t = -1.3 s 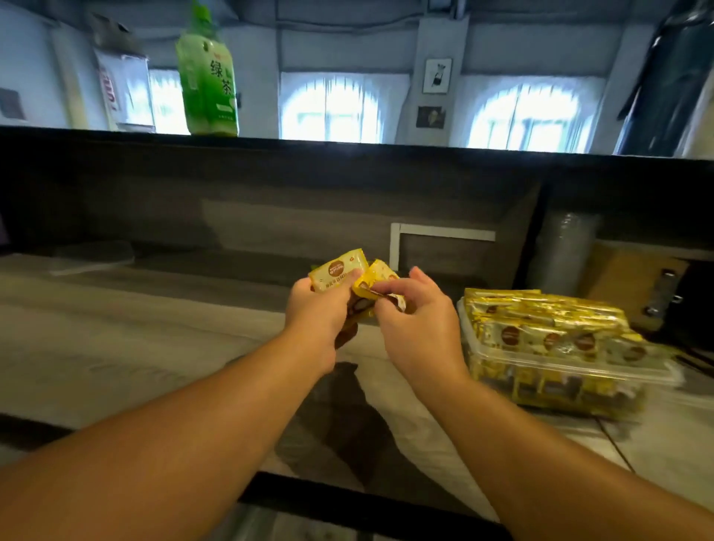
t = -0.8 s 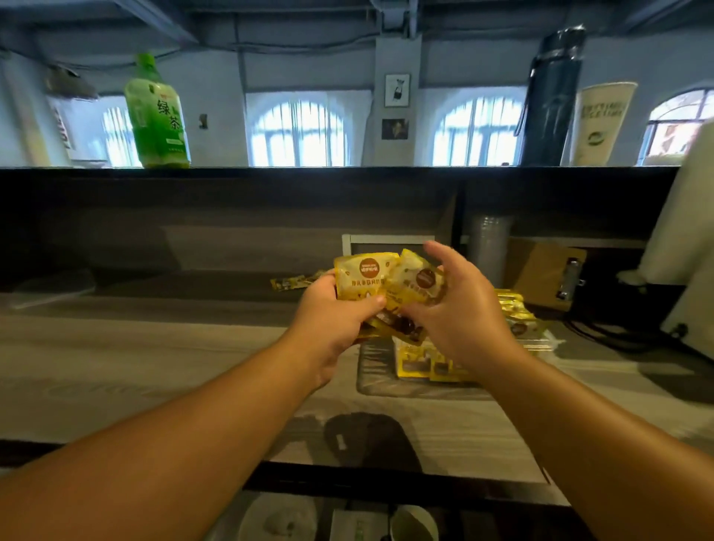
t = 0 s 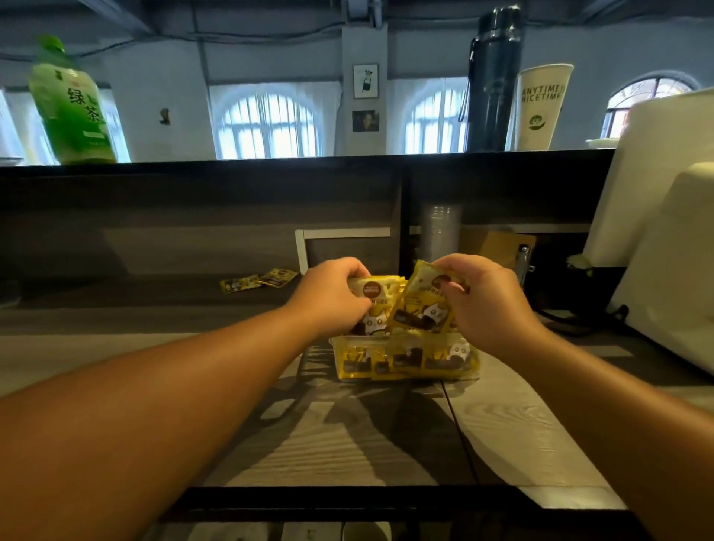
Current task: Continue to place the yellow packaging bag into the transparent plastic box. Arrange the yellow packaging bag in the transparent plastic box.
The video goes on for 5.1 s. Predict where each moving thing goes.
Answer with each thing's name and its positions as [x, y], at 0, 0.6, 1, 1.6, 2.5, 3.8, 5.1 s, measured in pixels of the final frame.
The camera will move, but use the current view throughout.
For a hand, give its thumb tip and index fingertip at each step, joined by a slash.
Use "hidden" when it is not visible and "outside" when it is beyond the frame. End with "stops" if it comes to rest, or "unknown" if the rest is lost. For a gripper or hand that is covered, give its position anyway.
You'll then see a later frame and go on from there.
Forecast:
yellow snack packet: [377, 303] [363, 339] [358, 340] hidden hidden hidden hidden
yellow snack packet: [425, 300] [400, 341] [401, 342] hidden hidden hidden hidden
yellow snack packet: [240, 283] [240, 283] [240, 283] [240, 283] [231, 307] [339, 311] [387, 341]
yellow snack packet: [278, 277] [278, 277] [278, 277] [278, 277] [249, 305] [421, 343] [429, 341]
left hand: [370, 298]/[375, 278] [364, 313]/[370, 309] [344, 313]/[350, 285] [225, 315]/[222, 309] [221, 312]/[215, 312] [327, 294]/[323, 284] [379, 327]/[401, 316]
right hand: [444, 278]/[425, 262] [402, 312]/[397, 305] [387, 302]/[392, 299] [250, 325]/[259, 308] [252, 309]/[256, 310] [430, 316]/[421, 293] [437, 319]/[415, 318]

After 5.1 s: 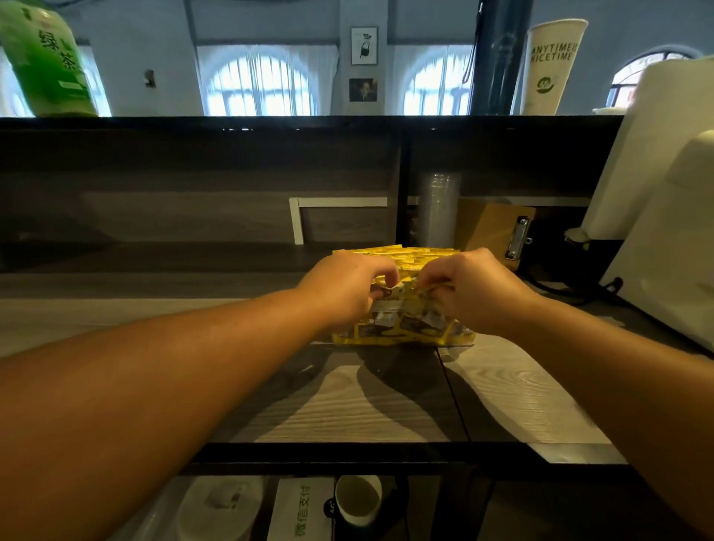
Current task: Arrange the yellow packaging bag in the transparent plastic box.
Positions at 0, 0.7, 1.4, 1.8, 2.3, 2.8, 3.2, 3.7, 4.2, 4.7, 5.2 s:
transparent plastic box of yellow packets: [402, 307] [402, 307] [402, 307] [395, 301] [326, 328] [282, 341] stops
left hand: [375, 292]/[398, 281] [373, 316]/[378, 270] [293, 404]/[299, 345] [349, 325]/[349, 278] [301, 298]/[298, 292] [344, 328]/[346, 308] [320, 304]/[324, 234] [324, 316]/[328, 248] [333, 310]/[328, 261] [338, 305]/[333, 261] [324, 283]/[337, 244]
right hand: [434, 284]/[411, 283] [429, 306]/[415, 262] [435, 374]/[450, 319] [431, 321]/[439, 271] [337, 306]/[332, 281] [313, 260]/[325, 255] [357, 316]/[335, 256] [350, 330]/[330, 244] [343, 326]/[324, 268] [312, 322]/[332, 257] [305, 297]/[323, 250]

